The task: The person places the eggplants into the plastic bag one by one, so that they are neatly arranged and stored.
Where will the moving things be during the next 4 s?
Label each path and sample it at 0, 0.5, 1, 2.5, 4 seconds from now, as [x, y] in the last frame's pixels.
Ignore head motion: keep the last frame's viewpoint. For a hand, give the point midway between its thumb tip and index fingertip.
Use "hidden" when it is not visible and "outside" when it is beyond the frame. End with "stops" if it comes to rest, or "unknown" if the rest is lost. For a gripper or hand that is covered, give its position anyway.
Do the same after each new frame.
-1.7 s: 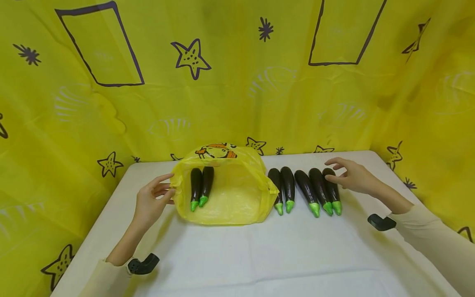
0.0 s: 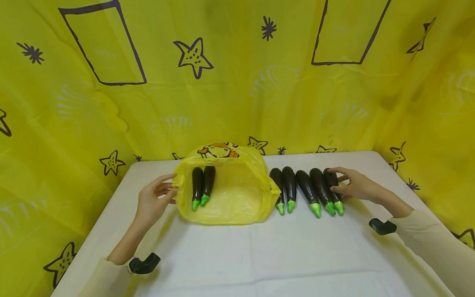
dark purple eggplant with green stem: [334, 190] [335, 190] [338, 187] [330, 177] [288, 182]
right hand: [333, 180] [334, 181] [338, 179] [330, 172] [288, 175]

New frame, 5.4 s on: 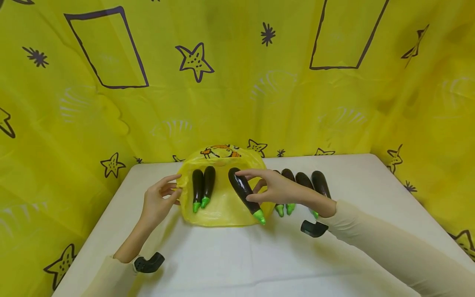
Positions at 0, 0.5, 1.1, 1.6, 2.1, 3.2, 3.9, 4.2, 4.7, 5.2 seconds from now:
dark purple eggplant with green stem: [246, 193] [232, 195] [224, 190] stops
right hand: [245, 187] [231, 190] [223, 184] [222, 179] [221, 180] [220, 181] [221, 178] [221, 183] [217, 189] [217, 190]

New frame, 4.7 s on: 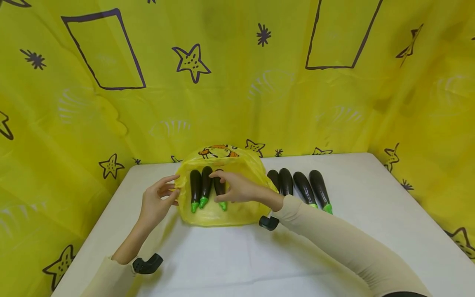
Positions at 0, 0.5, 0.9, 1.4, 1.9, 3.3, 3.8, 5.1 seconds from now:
right hand: [215, 189] [214, 190] [214, 188] [219, 180] [236, 165] [313, 161] [319, 164] [320, 182]

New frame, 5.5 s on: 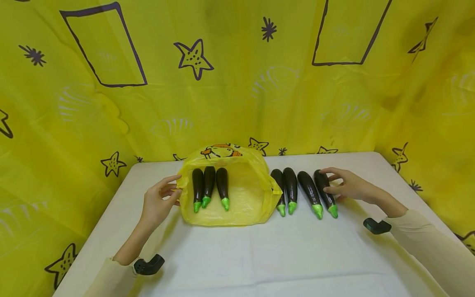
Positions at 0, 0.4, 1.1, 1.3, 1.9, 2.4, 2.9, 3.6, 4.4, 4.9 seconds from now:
dark purple eggplant with green stem: [325, 192] [325, 192] [325, 193] [325, 194] [326, 192] [324, 186] [316, 180] [298, 185] [267, 190] [247, 195]
right hand: [325, 183] [325, 183] [324, 183] [324, 183] [325, 181] [323, 174] [317, 169] [297, 173] [268, 180] [248, 186]

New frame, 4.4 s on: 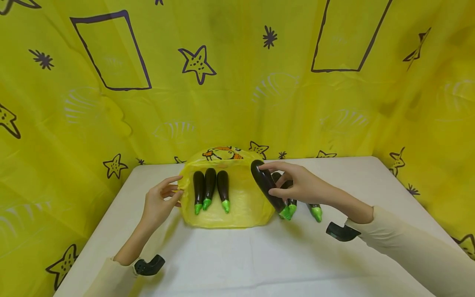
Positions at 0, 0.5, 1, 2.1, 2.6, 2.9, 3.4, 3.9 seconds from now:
dark purple eggplant with green stem: [269, 187] [250, 193] [238, 198] [235, 189] stops
right hand: [269, 182] [249, 187] [233, 191] [234, 181] stops

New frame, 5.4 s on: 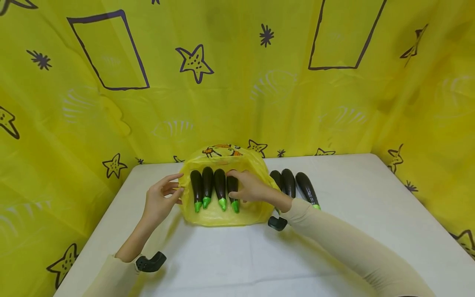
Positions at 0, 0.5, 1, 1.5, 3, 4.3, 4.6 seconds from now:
right hand: [230, 185] [226, 193] [227, 200] [243, 195] [299, 182] [310, 183] [309, 184]

